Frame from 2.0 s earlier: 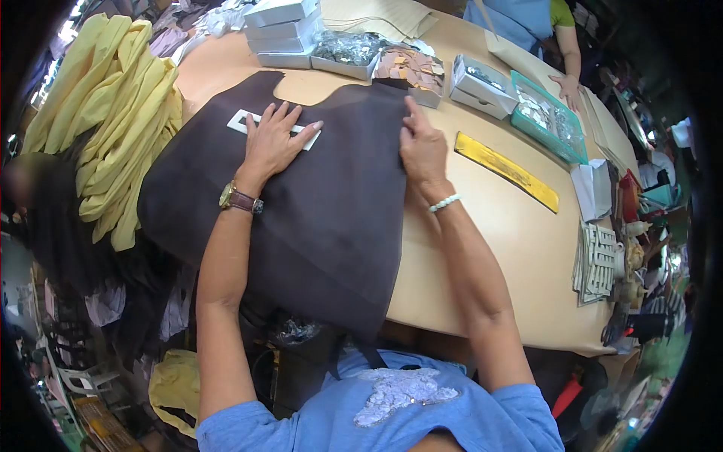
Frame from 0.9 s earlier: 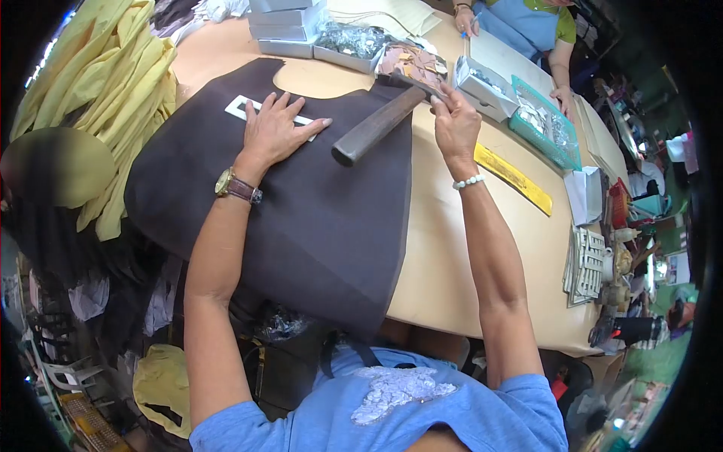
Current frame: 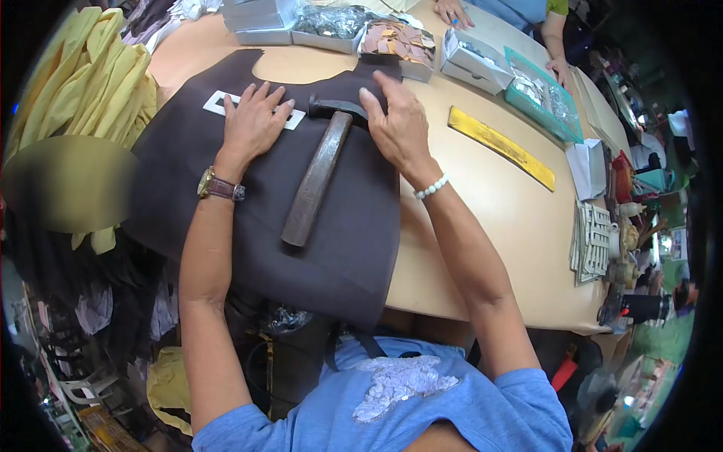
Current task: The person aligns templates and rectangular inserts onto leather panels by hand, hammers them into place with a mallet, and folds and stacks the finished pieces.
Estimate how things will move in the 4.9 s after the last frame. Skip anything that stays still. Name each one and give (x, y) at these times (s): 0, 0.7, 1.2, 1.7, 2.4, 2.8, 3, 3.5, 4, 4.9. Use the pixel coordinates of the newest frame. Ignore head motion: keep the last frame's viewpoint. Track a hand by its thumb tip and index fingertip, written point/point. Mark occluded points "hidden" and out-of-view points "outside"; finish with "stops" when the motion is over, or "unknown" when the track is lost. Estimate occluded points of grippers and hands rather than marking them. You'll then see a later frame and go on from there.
dark brown leather panel: hidden hidden (527, 386) (527, 386) (541, 367) (609, 313) (554, 277) (509, 266) (563, 296) (502, 269)
left hand: (289, 106)/(278, 89) (288, 107)/(277, 90) (265, 97)/(271, 70) (491, 259)/(497, 216) (477, 267)/(477, 230) (544, 339)/(548, 286) (506, 251)/(497, 218) (455, 267)/(437, 213) (506, 203)/(531, 172) (483, 305)/(488, 263)
right hand: (370, 92)/(384, 73) (416, 84)/(430, 48) (550, 321)/(565, 320) (544, 332)/(551, 330) (591, 380)/(584, 371) (624, 269)/(624, 246) (585, 221)/(589, 197) (541, 281)/(566, 268) (616, 257)/(628, 250) (569, 308)/(580, 298)

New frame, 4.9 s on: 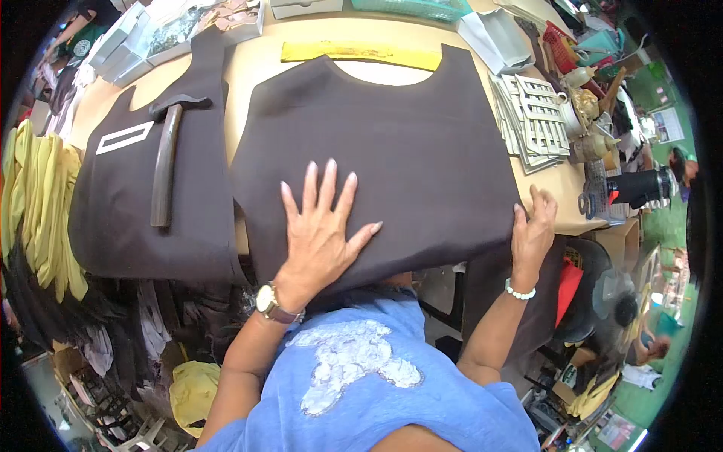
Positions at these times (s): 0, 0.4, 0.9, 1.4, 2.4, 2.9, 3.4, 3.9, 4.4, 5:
yellow strip template: (361, 53) (361, 53) (361, 50) outside (378, 128) (378, 128) (379, 133) (375, 133) (371, 128) (378, 116)
dark brown leather panel: (373, 175) (358, 181) (358, 181) (358, 181) (376, 190) (375, 183) stops
left hand: (370, 226)/(351, 175) (381, 216)/(359, 171) (393, 247)/(373, 196) (397, 201)/(375, 149) (309, 202)/(275, 164) (329, 169)/(306, 118) (301, 155)/(285, 118) (319, 163)/(293, 125) (294, 156)/(269, 120) (302, 152)/(292, 121)
right hand: (520, 203)/(533, 187) (392, 61)/(396, 49) (356, 48)/(367, 36) outside (477, 187)/(502, 166) (483, 138)/(494, 119) (490, 140)/(491, 126) (477, 136)/(476, 124) (465, 138)/(473, 120) (474, 139)/(481, 123)

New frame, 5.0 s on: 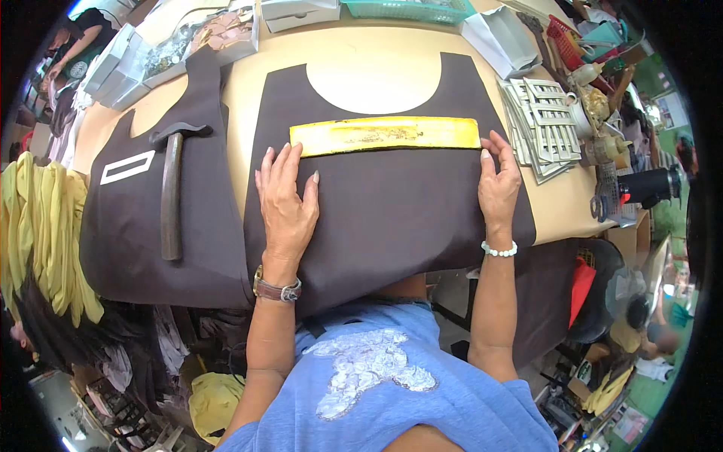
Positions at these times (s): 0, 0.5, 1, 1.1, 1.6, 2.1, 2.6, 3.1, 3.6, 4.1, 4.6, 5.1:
white rectangular frame insert: hidden hidden hidden hidden hidden hidden hidden hidden hidden hidden (558, 97) (566, 74)
left hand: (310, 177)/(297, 146) (311, 178)/(298, 148) (311, 179)/(299, 148) (311, 178)/(299, 147) (311, 179)/(299, 150) (310, 179)/(299, 150) (310, 178)/(299, 151) (313, 171)/(328, 142) (321, 133)/(330, 141) (334, 139)/(326, 144) (336, 146)/(329, 146) (334, 134)/(325, 139)
right hand: (486, 152)/(492, 134) (484, 153)/(489, 136) (476, 155)/(475, 145) stops

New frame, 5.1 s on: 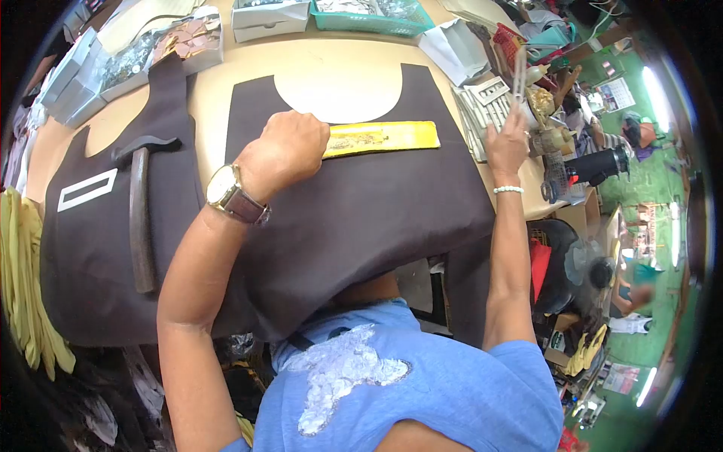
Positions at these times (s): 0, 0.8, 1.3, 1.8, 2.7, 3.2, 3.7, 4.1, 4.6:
white rectangular frame insert: (519, 79) (363, 172) (362, 171) (358, 173) (356, 169) (365, 165) (356, 168) stops
left hand: (311, 144)/(301, 150) (296, 160)/(304, 146) (304, 173)/(303, 146) (305, 171)/(304, 142) (303, 163)/(308, 147) (291, 199)/(317, 178) (288, 196)/(313, 178) (282, 202)/(321, 184) (281, 203)/(317, 185)
right hand: (499, 121)/(513, 101) (413, 159)/(412, 150) (414, 157)/(412, 148) (416, 162)/(420, 146) (416, 167)/(411, 165) (332, 185)/(324, 160) (405, 169)/(403, 142) (410, 164)/(404, 150) (406, 194)/(398, 179)

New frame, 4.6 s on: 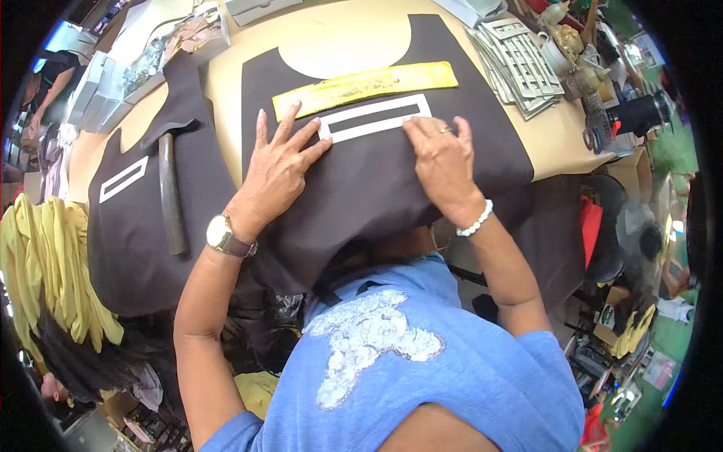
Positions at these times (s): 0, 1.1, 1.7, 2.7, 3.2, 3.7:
yellow strip template: (366, 85) (328, 21) stops
dark brown leather panel: (373, 167) (373, 167) (384, 163) (167, 232) (181, 216) (177, 217)
white rectangular frame insert: (375, 118) (375, 118) (360, 131) (83, 188) (122, 167) (126, 166)
left hand: (292, 159)/(327, 139) (283, 154)/(245, 139) (270, 176)/(262, 153) (53, 222)/(46, 213) (88, 189)/(77, 182) (99, 178)/(91, 171)
right hand: (421, 138)/(411, 123) (340, 28)/(336, 16) (480, 99)/(486, 104) (128, 154)/(138, 94) (185, 110)/(195, 68) (185, 114)/(202, 81)

